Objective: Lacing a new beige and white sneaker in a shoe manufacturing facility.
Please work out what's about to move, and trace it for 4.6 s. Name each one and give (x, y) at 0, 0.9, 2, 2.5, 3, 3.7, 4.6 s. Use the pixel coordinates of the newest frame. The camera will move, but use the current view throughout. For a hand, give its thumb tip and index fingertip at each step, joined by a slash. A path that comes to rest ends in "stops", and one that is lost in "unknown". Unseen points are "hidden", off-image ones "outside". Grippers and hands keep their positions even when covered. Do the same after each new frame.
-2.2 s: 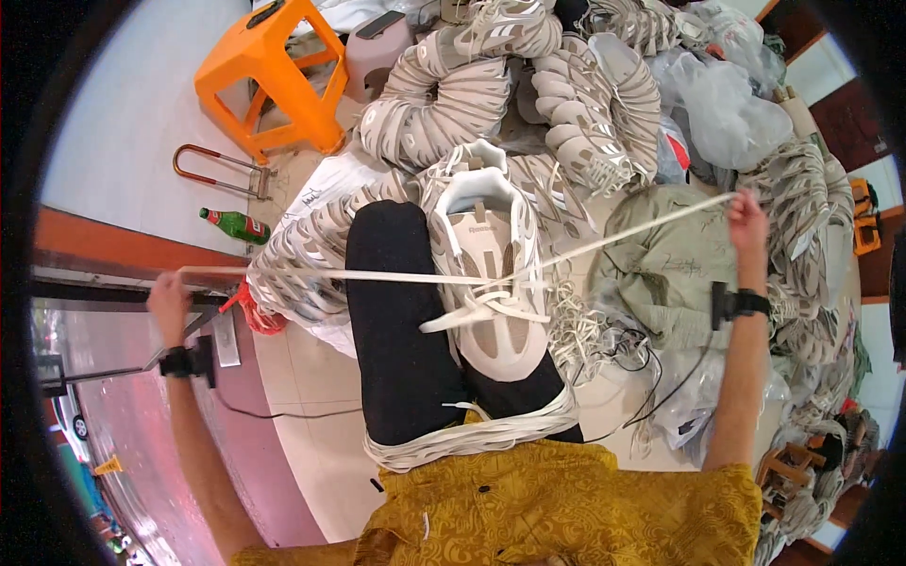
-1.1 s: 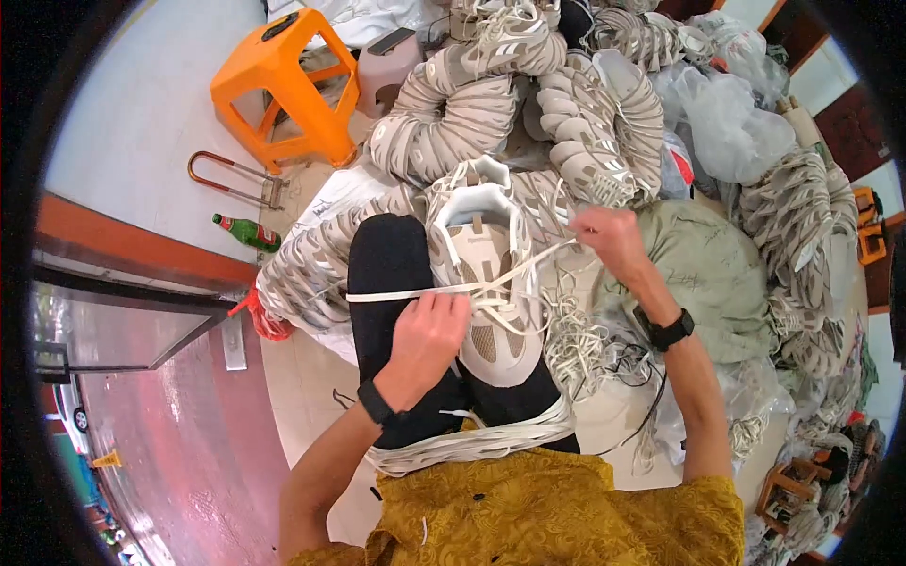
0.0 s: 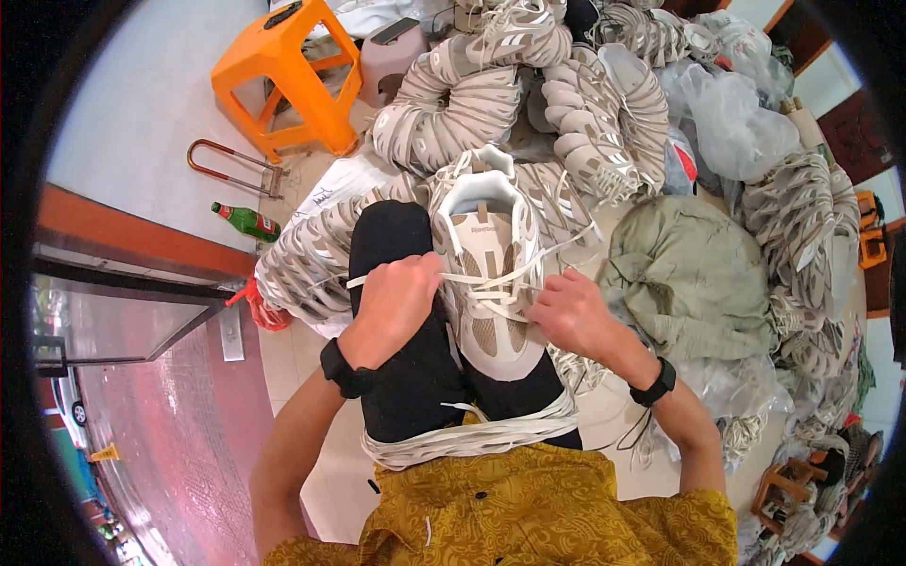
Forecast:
flat cream shoelace: (490, 287) (476, 297) (493, 289) (490, 287) (464, 276) (484, 293) (488, 299)
left hand: (433, 274)/(427, 274) (326, 268)/(322, 268) (291, 257)/(290, 257) (237, 243)/(255, 228) (85, 338)/(84, 327) (440, 270)/(442, 265) (461, 283)/(447, 282)
right hand: (544, 322)/(545, 316) (523, 291)/(513, 278) (566, 247)/(570, 254) (668, 190)/(660, 179) (881, 260)/(882, 250) (502, 271)/(489, 265) (527, 288)/(522, 286)

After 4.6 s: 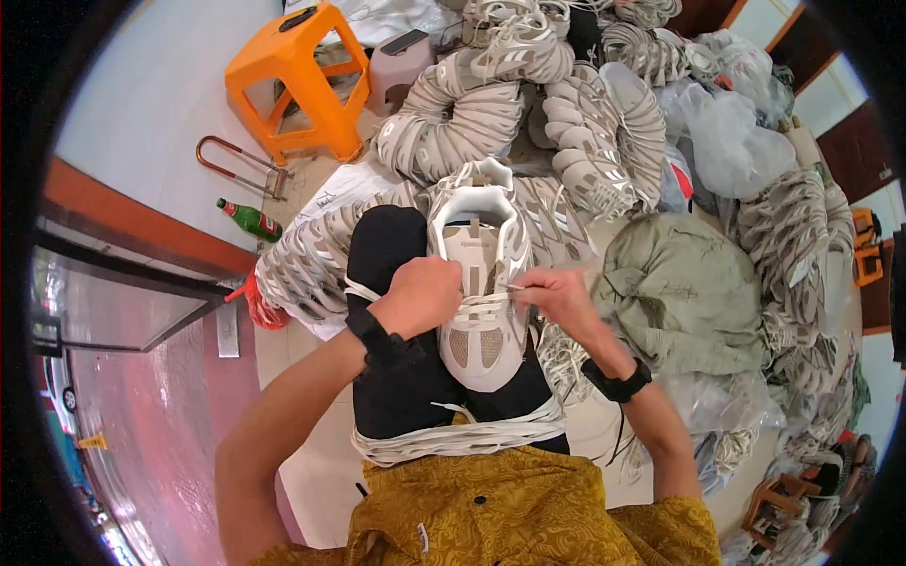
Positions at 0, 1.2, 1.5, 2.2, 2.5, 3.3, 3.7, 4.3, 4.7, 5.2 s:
flat cream shoelace: (481, 303) (494, 298) (477, 294) (464, 287) (487, 285) (476, 289) (480, 284) stops
left hand: (456, 287)/(443, 285) (486, 282)/(483, 284) (415, 280)/(413, 293) (321, 221)/(342, 218) (188, 274)/(193, 260) (418, 285)/(419, 281) (358, 263)/(354, 266) (374, 264)/(371, 262) stops
right hand: (519, 294)/(514, 292) (517, 285)/(515, 267) (511, 293)/(496, 255) (520, 254)/(513, 261) (736, 211)/(729, 207) (510, 275)/(505, 270) (531, 265)/(524, 259) (508, 289)/(511, 283) (510, 296)/(516, 288) (525, 293)/(525, 290)

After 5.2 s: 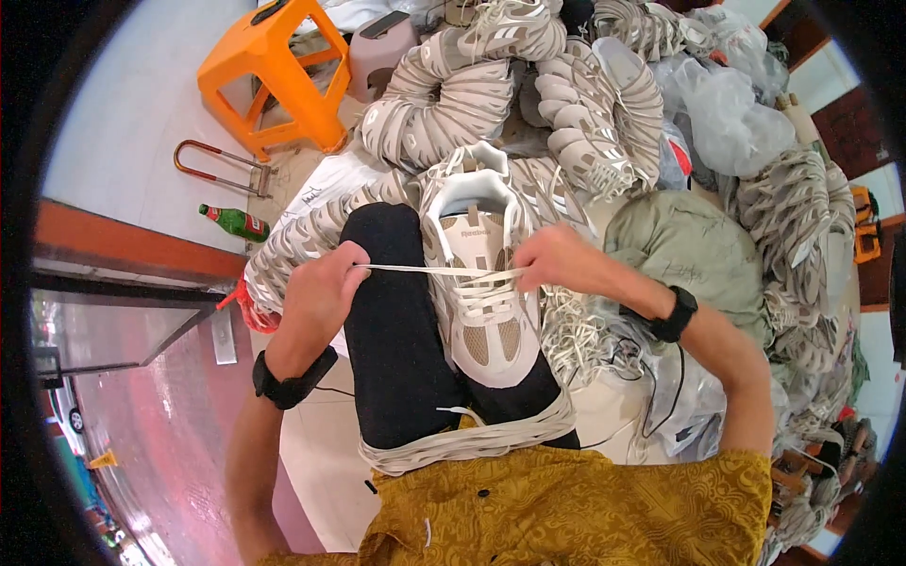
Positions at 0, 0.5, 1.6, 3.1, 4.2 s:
flat cream shoelace: (483, 283) (478, 283) (482, 287) (477, 290) (465, 290)
left hand: (362, 266)/(358, 263) (368, 273)/(365, 268) (311, 274)/(313, 267) (91, 318)/(85, 315) (437, 279)/(436, 277)
right hand: (529, 290)/(529, 286) (518, 293)/(525, 291) (586, 248)/(587, 252) (838, 207)/(834, 196) (477, 280)/(472, 278)

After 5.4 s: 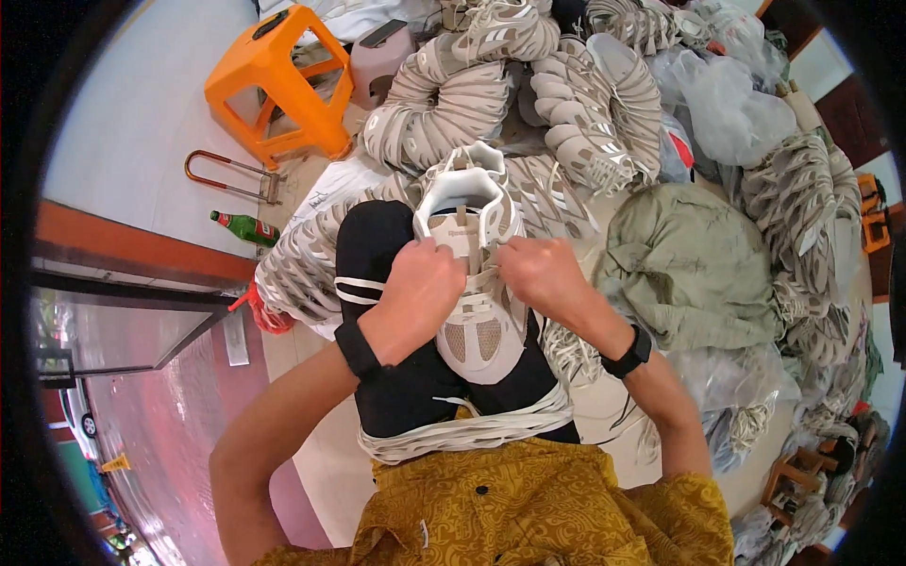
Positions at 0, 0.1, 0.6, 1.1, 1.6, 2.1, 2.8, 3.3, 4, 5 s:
flat cream shoelace: (477, 290) (480, 294) (484, 290) (473, 297) (456, 285) (468, 263) (476, 265) (476, 279) (473, 264) (476, 265)
left hand: (446, 279)/(443, 279) (460, 281)/(460, 277) (479, 261)/(487, 258) (474, 264)/(468, 263) (398, 246)/(417, 249) (175, 252)/(178, 242) (439, 276)/(450, 264) (441, 267)/(440, 260) (429, 257)/(425, 251) (347, 234)/(347, 228)
right hand: (505, 266)/(513, 265) (500, 267)/(509, 266) (508, 266)/(513, 261) (505, 267)/(486, 234) (471, 277)/(468, 271) (807, 172)/(800, 165) (630, 173)/(627, 148) (484, 261)/(465, 245) (534, 226)/(528, 208) (540, 251)/(531, 236)

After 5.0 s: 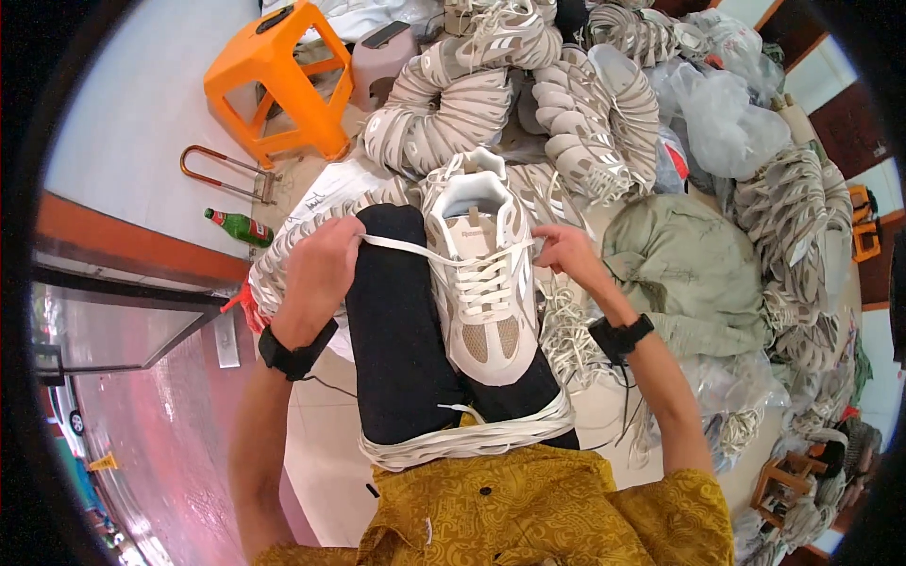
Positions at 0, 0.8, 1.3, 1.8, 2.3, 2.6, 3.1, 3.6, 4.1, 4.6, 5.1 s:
flat cream shoelace: (481, 273) (476, 273) (476, 271) (476, 284) (477, 283) (481, 283) (479, 287) (470, 293) (479, 288) (482, 292) (482, 297)
left hand: (354, 238)/(354, 232) (392, 256)/(393, 255) (380, 245)/(388, 232) (456, 207)/(473, 203) (402, 173)/(414, 180) (461, 248)/(459, 237) (314, 187)/(336, 181) (133, 257)/(135, 246) (430, 309)/(436, 300) (454, 317)/(459, 305) (461, 302)/(456, 300)
right hand: (542, 260)/(533, 245) (603, 196)/(597, 193) (608, 188)/(604, 182) (450, 141)/(434, 109) (480, 194)/(467, 187) (472, 204)/(473, 210) (566, 150)/(552, 151) (813, 167)/(800, 153) (543, 302)/(531, 283) (501, 306)/(503, 292) (500, 306)/(499, 294)

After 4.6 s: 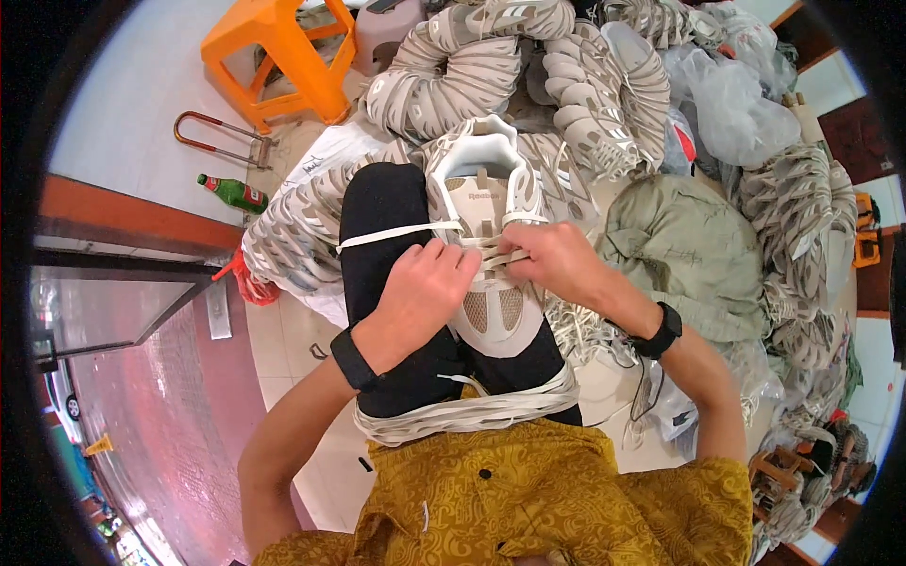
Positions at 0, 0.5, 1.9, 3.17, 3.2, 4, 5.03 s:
flat cream shoelace: (490, 256) (489, 261) (478, 257) (470, 261) (473, 259) (490, 251) (483, 250)
left hand: (459, 282)/(465, 269) (467, 266)/(461, 264) (456, 257)/(451, 253) (444, 246)/(441, 246) (446, 245)/(444, 243) (429, 219)/(420, 204) (121, 181)/(131, 169)
right hand: (509, 272)/(511, 257) (507, 272)/(506, 259) (502, 252)/(505, 248) (504, 242)/(500, 237) (505, 240)/(501, 234) (561, 205)/(544, 182) (859, 194)/(853, 174)

